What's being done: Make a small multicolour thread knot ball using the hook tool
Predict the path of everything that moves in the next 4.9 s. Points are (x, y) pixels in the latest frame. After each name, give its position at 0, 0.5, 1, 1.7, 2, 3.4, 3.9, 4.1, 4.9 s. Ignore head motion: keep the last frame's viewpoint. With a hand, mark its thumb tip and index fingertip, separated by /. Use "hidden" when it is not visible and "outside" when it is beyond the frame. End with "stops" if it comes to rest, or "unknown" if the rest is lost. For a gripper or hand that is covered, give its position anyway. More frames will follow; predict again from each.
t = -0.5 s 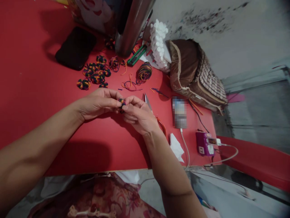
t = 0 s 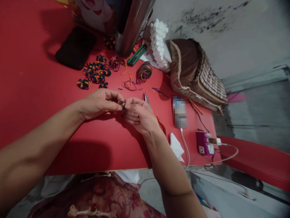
small multicolour thread knot ball: (122, 105) (125, 101) (125, 102) (128, 101) (125, 100) (123, 107) (125, 101) (125, 102) (124, 99)
left hand: (123, 111)/(121, 105) (124, 107)/(122, 101) (127, 109)/(122, 102) (126, 108)/(123, 103) (125, 105)/(120, 102) (125, 109)/(121, 105) (125, 105)/(123, 101) (127, 107)/(123, 103) (126, 103)/(121, 99)
right hand: (123, 104)/(128, 107) (127, 100)/(133, 104) (122, 104)/(129, 103) (128, 98)/(135, 103) (124, 100)/(129, 104) (122, 106)/(127, 107) (126, 101)/(129, 102) (124, 99)/(129, 101) (125, 96)/(129, 102)

